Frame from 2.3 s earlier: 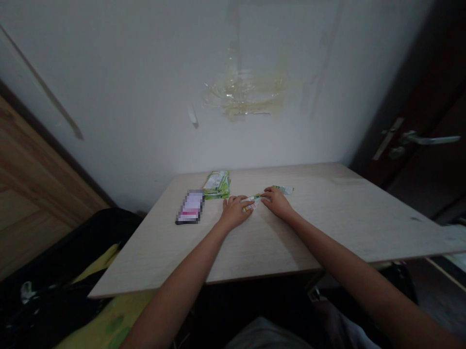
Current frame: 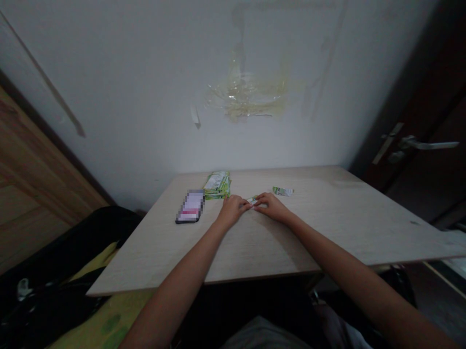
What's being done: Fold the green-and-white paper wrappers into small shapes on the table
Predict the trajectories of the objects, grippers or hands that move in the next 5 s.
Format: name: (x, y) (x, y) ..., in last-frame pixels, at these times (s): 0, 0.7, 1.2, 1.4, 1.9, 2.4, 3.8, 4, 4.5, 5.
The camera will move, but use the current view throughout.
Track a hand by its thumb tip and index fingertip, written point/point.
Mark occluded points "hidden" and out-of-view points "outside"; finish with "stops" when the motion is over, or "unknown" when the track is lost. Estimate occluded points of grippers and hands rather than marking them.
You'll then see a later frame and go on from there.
left hand: (252, 206)/(251, 207) (249, 204)/(251, 197) (250, 205)/(250, 204) stops

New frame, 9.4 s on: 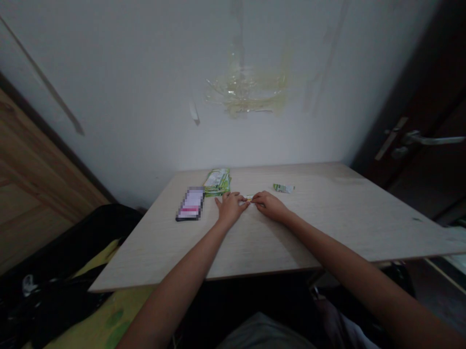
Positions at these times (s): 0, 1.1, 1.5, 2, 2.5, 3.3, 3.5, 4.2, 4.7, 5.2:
left hand: (249, 203)/(247, 202) (242, 199)/(242, 197) (241, 198)/(241, 198) (237, 196)/(239, 197) (241, 198)/(242, 195) (252, 207)/(253, 200) (253, 207)/(254, 201) (252, 208)/(253, 202) stops
right hand: (256, 205)/(249, 204) (252, 206)/(252, 206) (252, 205)/(252, 206) (252, 205)/(253, 206) (258, 204)/(254, 203) (259, 201)/(257, 201) stops

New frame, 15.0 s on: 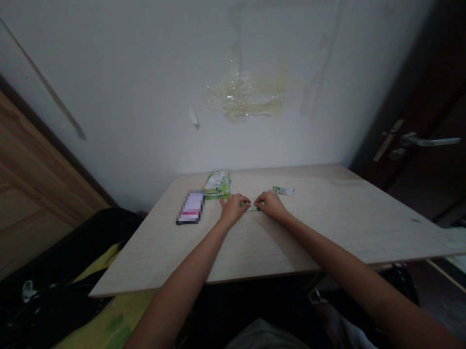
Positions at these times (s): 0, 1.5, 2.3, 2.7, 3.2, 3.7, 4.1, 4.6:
left hand: (249, 205)/(250, 204) (252, 207)/(250, 205) (243, 207)/(249, 204) (240, 210)/(249, 204) (239, 209)/(248, 205) (245, 210)/(249, 206) (249, 212)/(251, 211) (251, 213)/(253, 212)
right hand: (256, 204)/(255, 204) (254, 206)/(256, 205) (256, 206)/(254, 204) (258, 206)/(254, 204) (266, 206)/(255, 204) (266, 203)/(260, 203) (262, 203)/(258, 202) (260, 203)/(258, 200)

